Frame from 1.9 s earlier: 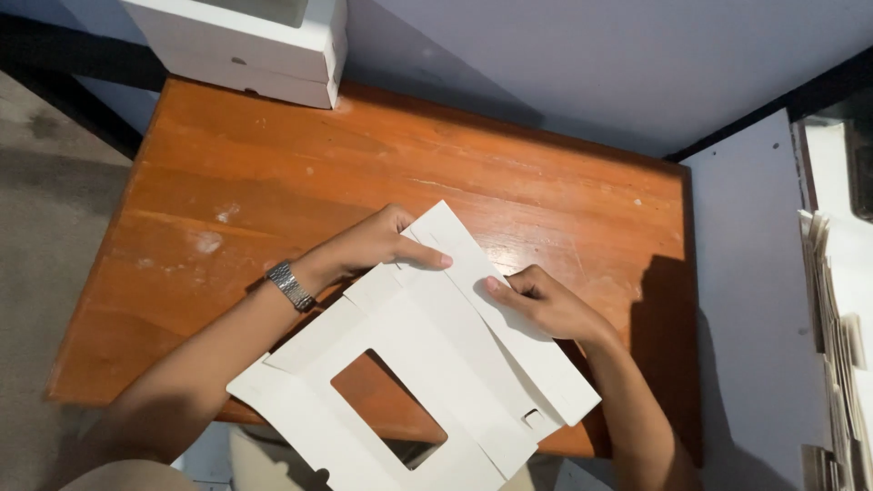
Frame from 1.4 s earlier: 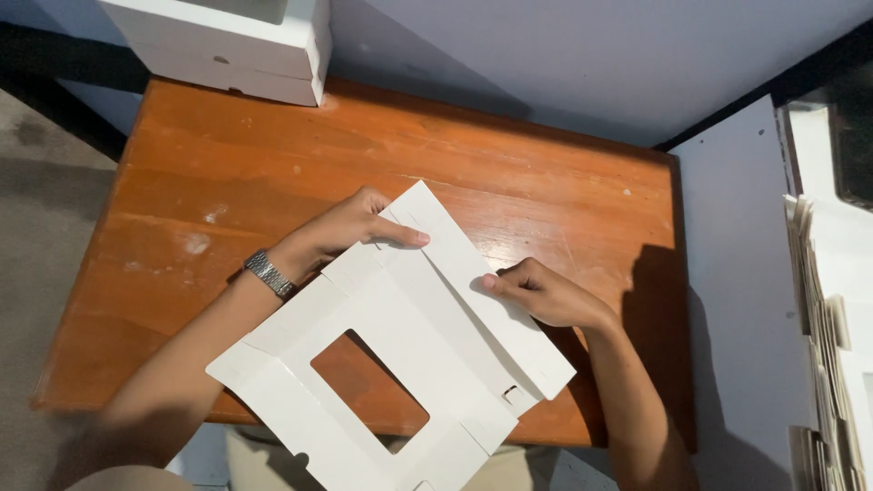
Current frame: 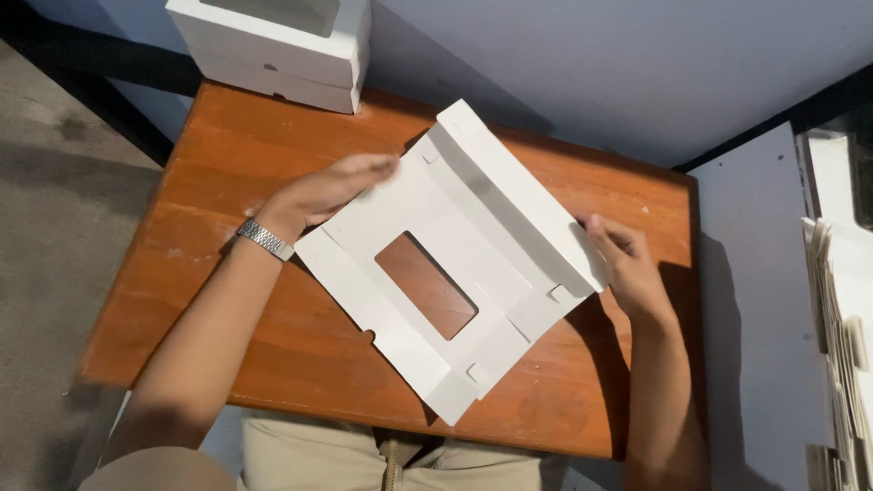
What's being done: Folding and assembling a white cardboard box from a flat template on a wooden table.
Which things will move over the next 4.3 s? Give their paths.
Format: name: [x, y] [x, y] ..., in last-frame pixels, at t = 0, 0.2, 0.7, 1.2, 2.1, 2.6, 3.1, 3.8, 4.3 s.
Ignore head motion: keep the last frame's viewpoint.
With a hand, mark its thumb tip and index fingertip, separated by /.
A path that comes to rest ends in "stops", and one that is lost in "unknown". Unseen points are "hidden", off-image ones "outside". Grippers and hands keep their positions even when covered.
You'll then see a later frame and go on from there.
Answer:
white cardboard box template with window: [450, 259] [456, 258] [460, 257] [437, 285] [477, 224] [475, 247] [487, 303] [474, 325] [499, 242]
left hand: [390, 164]/[401, 163] [406, 200]/[413, 166] [397, 198]/[410, 168] [413, 191]/[429, 168] [402, 171]/[405, 146] [397, 183]/[417, 177] [326, 215]/[422, 243] [457, 283]/[476, 276] [461, 231]/[466, 205]
right hand: [582, 215]/[564, 222] [655, 209]/[581, 198] [640, 246]/[562, 244] [507, 297]/[494, 240] [572, 236]/[592, 183] [572, 233]/[573, 228] [569, 230]/[572, 229] [586, 224]/[588, 210] [632, 223]/[601, 241]

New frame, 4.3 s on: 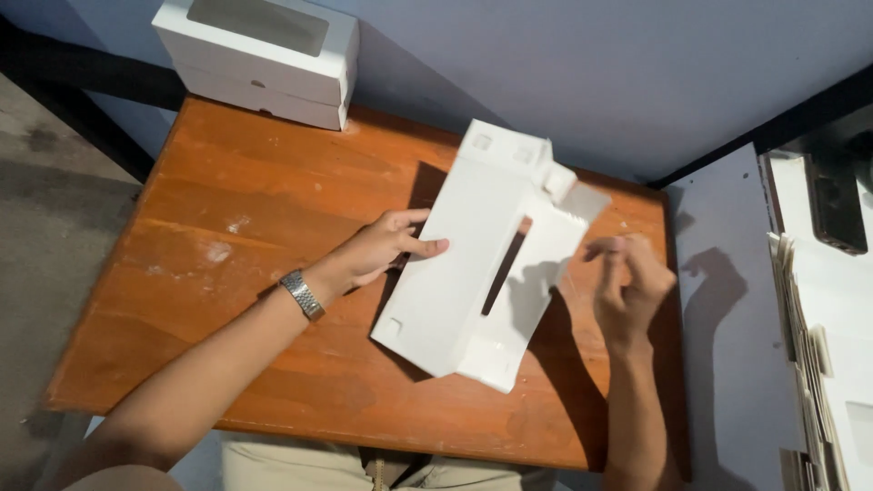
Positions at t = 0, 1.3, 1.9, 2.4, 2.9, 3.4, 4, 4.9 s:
white cardboard box template with window: [484, 256] [462, 222] [461, 210] [470, 223] [464, 335] [404, 326] [536, 152] [453, 221]
left hand: [447, 245]/[452, 220] [433, 207]/[425, 197] [439, 223]/[441, 202] [439, 233]/[431, 208] [427, 314]/[448, 274] [396, 257]/[399, 221] [439, 215]/[404, 160] [434, 238]/[377, 206]
right hand: [611, 238]/[582, 255] [510, 271]/[501, 239] [498, 298]/[466, 293] [557, 252]/[544, 241] [547, 261]/[540, 254] [498, 289]/[502, 294] [576, 230]/[557, 244] [505, 259]/[519, 301]

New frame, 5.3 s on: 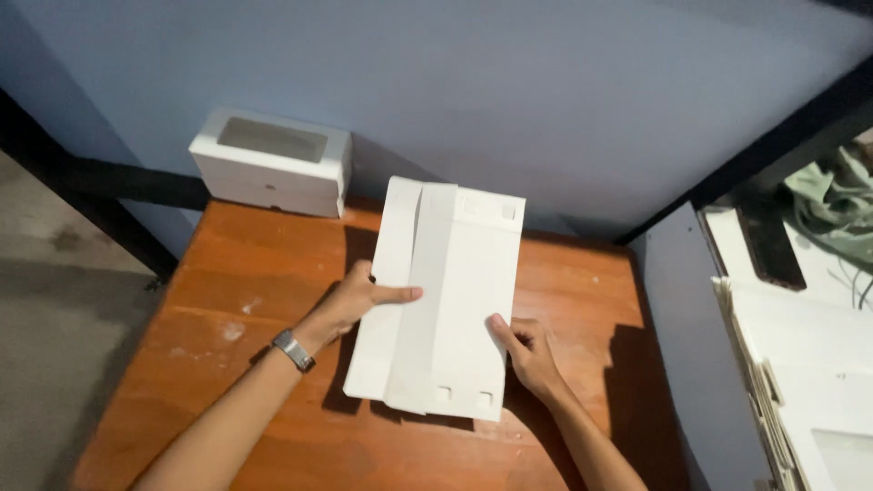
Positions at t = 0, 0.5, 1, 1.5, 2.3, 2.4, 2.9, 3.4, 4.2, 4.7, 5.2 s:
white cardboard box template with window: [436, 300] [445, 330] [445, 327] [445, 308] [443, 288] [440, 286] [434, 266] [425, 261] [452, 281] [454, 283] [434, 280]
left hand: [403, 296]/[383, 290] [437, 322]/[422, 308] [429, 321]/[416, 306] [406, 302]/[391, 293] [393, 290]/[385, 278] [393, 287]/[383, 277] [409, 267]/[390, 277] [417, 260]/[374, 286] [427, 274]/[398, 232] [442, 301]/[421, 278] [420, 280]/[404, 258]
right hand: [492, 319]/[507, 359] [513, 300]/[521, 341] [524, 288]/[530, 332] [501, 309]/[516, 351] [487, 327]/[507, 369] [487, 328]/[507, 369] [484, 329]/[506, 371] [490, 324]/[506, 361] [520, 305]/[510, 281] [518, 309]/[506, 277] [489, 308]/[473, 288]

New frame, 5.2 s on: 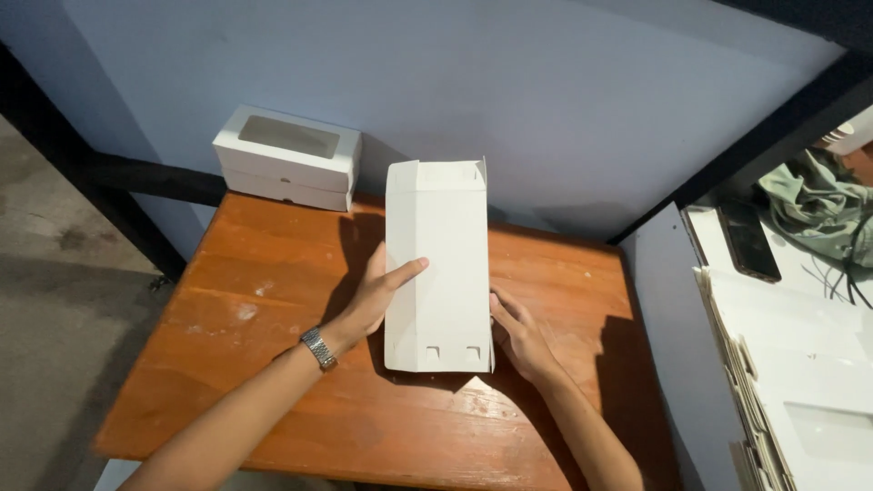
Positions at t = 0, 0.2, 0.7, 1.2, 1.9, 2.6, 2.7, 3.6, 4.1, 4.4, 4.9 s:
white cardboard box template with window: [438, 266] [431, 273] [436, 267] [445, 373] [430, 387] [477, 252] [474, 242] [436, 240] [498, 235] [483, 229] [473, 221]
left hand: [426, 262]/[411, 245] [442, 280]/[402, 256] [425, 255]/[402, 231] [353, 195]/[423, 263] [414, 327]/[411, 314] [425, 269]/[413, 265] [456, 300]/[447, 292] [440, 280]/[457, 311] [452, 299]/[441, 302] [439, 281]/[432, 285] [422, 254]/[437, 282]
right hand: [489, 294]/[473, 277] [485, 299]/[471, 290] [475, 296]/[471, 294] [496, 353]/[488, 330] [483, 355]/[503, 357] [544, 279]/[538, 301] [539, 286]/[534, 297] [478, 336]/[484, 337] [514, 298]/[498, 334] [528, 287]/[499, 327] [537, 277]/[512, 318]

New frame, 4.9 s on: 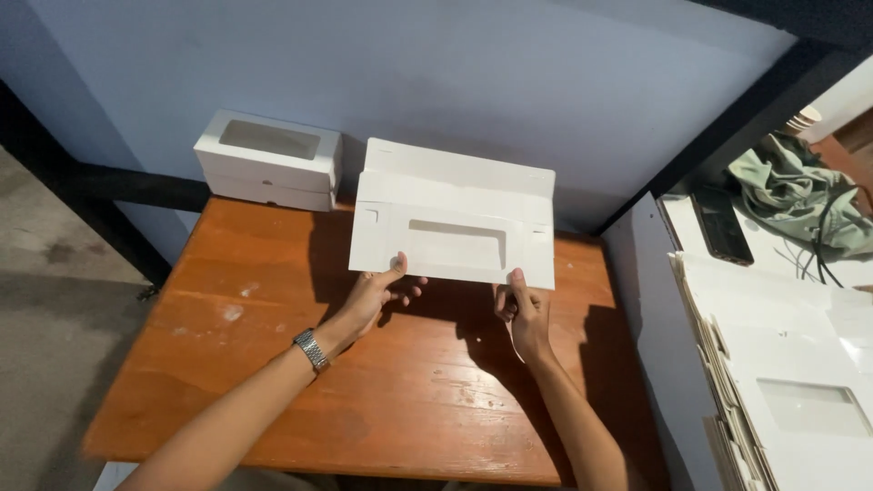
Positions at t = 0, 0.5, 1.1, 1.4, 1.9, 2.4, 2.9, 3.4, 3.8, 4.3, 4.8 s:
white cardboard box template with window: [454, 217] [474, 231] [483, 225] [490, 226] [500, 223] [499, 237] [418, 271] [429, 272] [431, 287] [434, 320] [419, 340]
left hand: [406, 251]/[423, 278] [409, 258]/[437, 296] [423, 268]/[430, 293] [416, 259]/[421, 283] [435, 290]/[428, 287] [419, 345]/[446, 289] [392, 232]/[377, 241] [400, 255]/[392, 261] [361, 209]/[335, 195] [400, 300]/[399, 261] [397, 353]/[409, 269]
right hand: [518, 270]/[496, 310] [556, 271]/[514, 306] [528, 268]/[498, 294] [523, 276]/[491, 291] [508, 275]/[492, 298] [545, 256]/[517, 260] [481, 275]/[478, 313] [499, 271]/[495, 294] [500, 273]/[497, 300] [475, 308]/[476, 288] [440, 389]/[446, 290]

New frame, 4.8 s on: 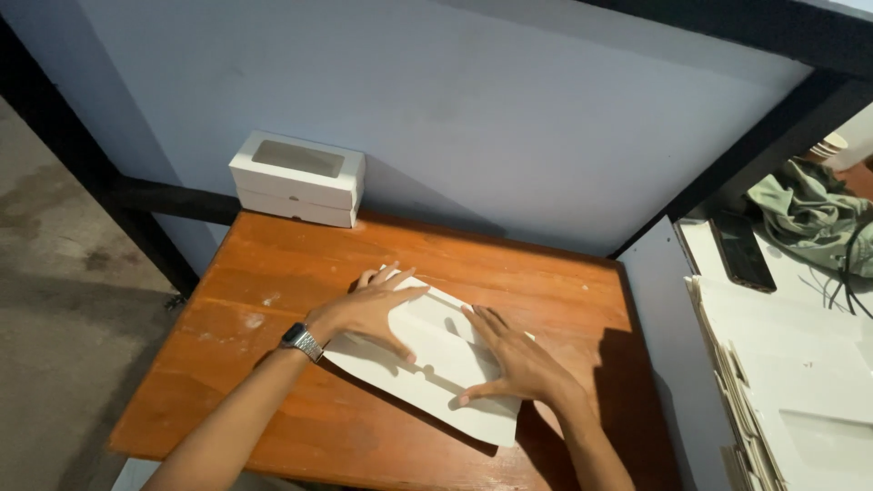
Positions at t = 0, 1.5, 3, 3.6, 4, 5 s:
white cardboard box template with window: [436, 357] [423, 403] [456, 319] [450, 307] [452, 308] [442, 277]
left hand: [414, 369]/[428, 287] [421, 309]/[419, 282] [398, 252]/[387, 232] [438, 313]/[428, 279] [440, 335]/[433, 292] [463, 337]/[469, 315]
right hand: [457, 407]/[464, 308] [493, 350]/[498, 362] [540, 298]/[545, 320] [528, 313]/[517, 295] [528, 288]/[524, 309] [554, 287]/[538, 312]

